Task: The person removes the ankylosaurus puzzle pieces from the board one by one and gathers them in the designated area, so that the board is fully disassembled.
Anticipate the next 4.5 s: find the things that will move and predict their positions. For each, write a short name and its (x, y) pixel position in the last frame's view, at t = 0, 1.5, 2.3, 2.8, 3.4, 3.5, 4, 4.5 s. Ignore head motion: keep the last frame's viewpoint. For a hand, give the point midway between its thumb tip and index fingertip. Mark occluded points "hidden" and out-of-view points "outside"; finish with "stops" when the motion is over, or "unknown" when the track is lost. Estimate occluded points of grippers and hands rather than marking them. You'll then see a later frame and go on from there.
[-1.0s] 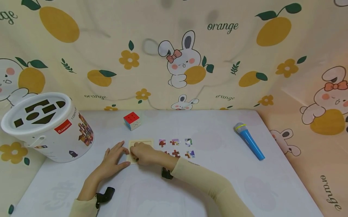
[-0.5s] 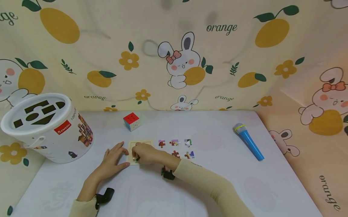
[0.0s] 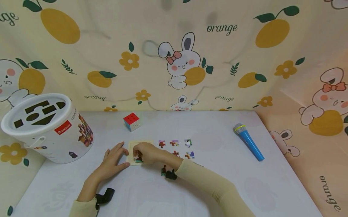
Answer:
jigsaw piece with pink and brown picture and teal edge: (139, 159) (143, 155) (170, 160) (178, 165) (179, 170) stops
right hand: (142, 157) (147, 150) (173, 154) (179, 159) (180, 163) (180, 163) (180, 161) (171, 159)

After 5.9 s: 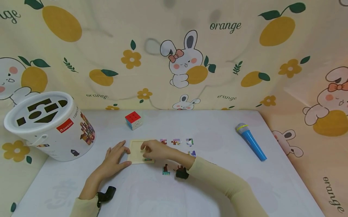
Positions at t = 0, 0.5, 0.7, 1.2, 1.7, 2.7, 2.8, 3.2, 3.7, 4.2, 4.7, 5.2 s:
teal and brown corner jigsaw piece: (148, 158) (148, 158) (148, 158) (148, 158) (147, 157) (153, 155) (157, 154) (173, 157) (189, 161) (193, 167) stops
right hand: (146, 153) (146, 153) (146, 153) (147, 153) (147, 153) (155, 150) (159, 150) (174, 153) (189, 158) (193, 160) stops

